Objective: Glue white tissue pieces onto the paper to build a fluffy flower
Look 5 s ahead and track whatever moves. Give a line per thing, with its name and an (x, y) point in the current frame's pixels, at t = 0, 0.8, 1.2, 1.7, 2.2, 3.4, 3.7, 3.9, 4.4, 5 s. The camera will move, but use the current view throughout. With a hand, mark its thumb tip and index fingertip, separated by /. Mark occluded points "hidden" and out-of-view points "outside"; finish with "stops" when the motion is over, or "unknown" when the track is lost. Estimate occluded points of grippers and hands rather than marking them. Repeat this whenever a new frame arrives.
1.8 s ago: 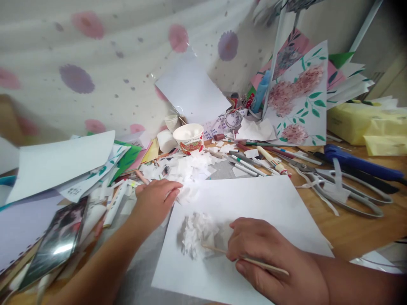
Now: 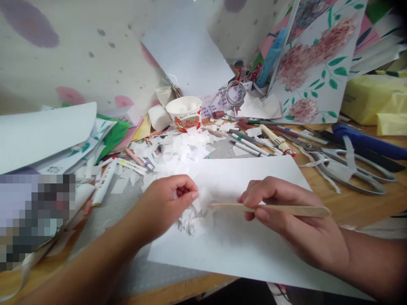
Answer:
flat wooden stick: (270, 209) (243, 224) (250, 227) (245, 224) (245, 238) (251, 227) (250, 231) stops
white tissue piece: (201, 201) (200, 201) (201, 213) (201, 214) (195, 216) hidden hidden hidden hidden hidden
left hand: (195, 193)/(192, 201) (194, 194)/(191, 199) (194, 211)/(193, 218) (192, 212)/(191, 219) (191, 218)/(197, 216) (183, 222)/(193, 233) (170, 179)/(172, 183) (168, 170)/(168, 170) (165, 169)/(170, 166) (162, 163)/(170, 162)
right hand: (254, 208)/(250, 213) (236, 225)/(230, 234) (241, 227)/(236, 239) (239, 225)/(232, 236) (240, 235)/(232, 252) (245, 227)/(240, 239) (247, 234)/(240, 248) (243, 232)/(235, 244) (245, 230)/(238, 245) (243, 232)/(239, 245)

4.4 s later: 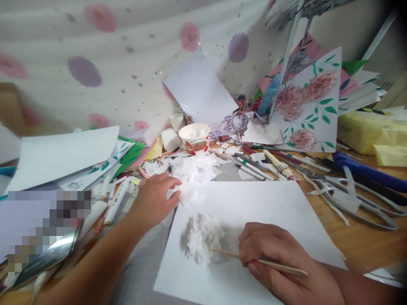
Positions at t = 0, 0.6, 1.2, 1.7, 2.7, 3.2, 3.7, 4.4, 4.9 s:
flat wooden stick: (258, 261) (258, 260) (261, 261) (276, 245) (256, 248) (272, 249) (254, 259) (253, 262) (252, 262)
white tissue piece: hidden (181, 186) (213, 231) (214, 242) (210, 244) hidden hidden hidden hidden
left hand: (176, 190)/(180, 187) (174, 184)/(180, 183) (202, 231)/(203, 243) (203, 236)/(203, 249) (200, 238)/(209, 241) (195, 248)/(206, 261) (188, 251)/(200, 268) (178, 202)/(185, 192) (176, 191)/(179, 197)
right hand: (255, 260)/(249, 276) (253, 262)/(250, 276) (254, 261)/(250, 275) (264, 245)/(260, 253) (250, 245)/(251, 262) (263, 248)/(258, 260) (246, 256)/(242, 272) (243, 259)/(247, 276) (230, 272)/(236, 271)

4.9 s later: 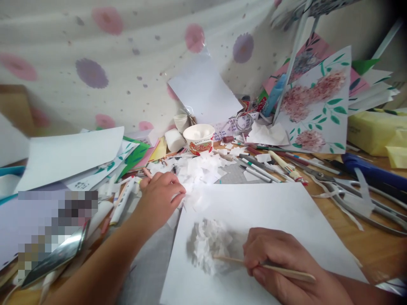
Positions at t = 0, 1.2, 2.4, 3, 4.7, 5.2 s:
flat wooden stick: (263, 267) (265, 264) (269, 294) (271, 250) (271, 240) (271, 240)
white tissue piece: (189, 196) (216, 239) (218, 243) (218, 247) hidden hidden
left hand: (182, 192)/(184, 197) (204, 231)/(209, 241) (207, 238)/(216, 241) (206, 243)/(207, 259) unknown
right hand: (241, 276)/(247, 275) (258, 264)/(253, 278) (262, 298)/outside (263, 249)/(259, 261) (340, 218)/(315, 214) (366, 171)/(368, 163)

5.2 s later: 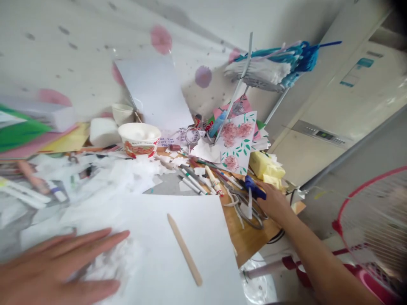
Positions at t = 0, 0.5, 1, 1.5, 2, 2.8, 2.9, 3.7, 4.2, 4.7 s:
blue hot glue gun: (256, 190) (264, 204) (174, 274) (167, 280) (167, 276) (168, 278) (170, 277) (176, 271) (176, 267) (180, 259)
right hand: (255, 188)/(257, 183) (245, 213)/(243, 203) (189, 278)/(180, 282) (179, 284)/(175, 283) (182, 282)/(178, 283) (187, 287)/(179, 285) (188, 286)/(181, 286) (191, 280)/(186, 279) (193, 276)/(190, 277) (197, 268)/(191, 270)

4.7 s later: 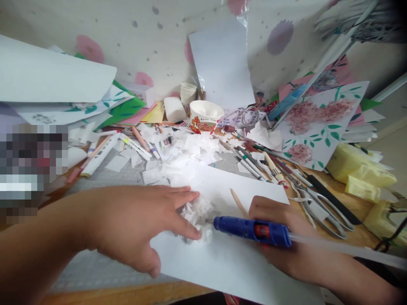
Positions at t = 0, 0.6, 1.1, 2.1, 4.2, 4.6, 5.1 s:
flat wooden stick: (240, 204) (240, 204) (240, 204) (240, 204) (240, 204) (258, 226) (245, 201)
blue hot glue gun: (254, 230) (256, 235) (259, 239) (257, 233) hidden (358, 194) (358, 194)
left hand: (150, 275)/(199, 233) (152, 271)/(199, 233) (153, 269)/(200, 234) (152, 275)/(205, 237) (177, 153)/(174, 155) (168, 175)/(174, 169) (171, 165)/(170, 171)

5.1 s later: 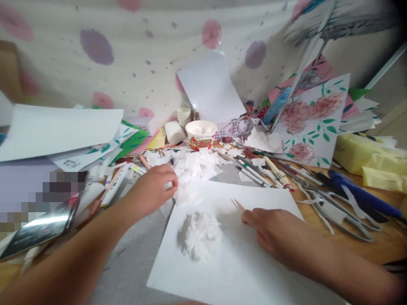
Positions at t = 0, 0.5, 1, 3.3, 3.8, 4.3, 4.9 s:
flat wooden stick: (243, 211) (270, 197) (272, 209) (231, 243) (233, 244) (256, 267) (265, 248)
white tissue piece: (181, 188) (212, 221) (216, 228) hidden hidden hidden hidden
white tissue piece: hidden hidden hidden (177, 192) (189, 195) (214, 230) (207, 236)
left hand: (174, 185)/(174, 191) (205, 217)/(205, 226) (206, 225)/(208, 238) (178, 194)/(182, 189) (184, 191)/(183, 196) (208, 221)/(209, 232) (201, 230)/(200, 237)
right hand: (263, 230)/(247, 230) (255, 196)/(256, 202) (249, 210)/(253, 220) (244, 274)/(229, 273) (251, 282)/(228, 278) (247, 286)/(231, 285) (247, 251)/(237, 257)

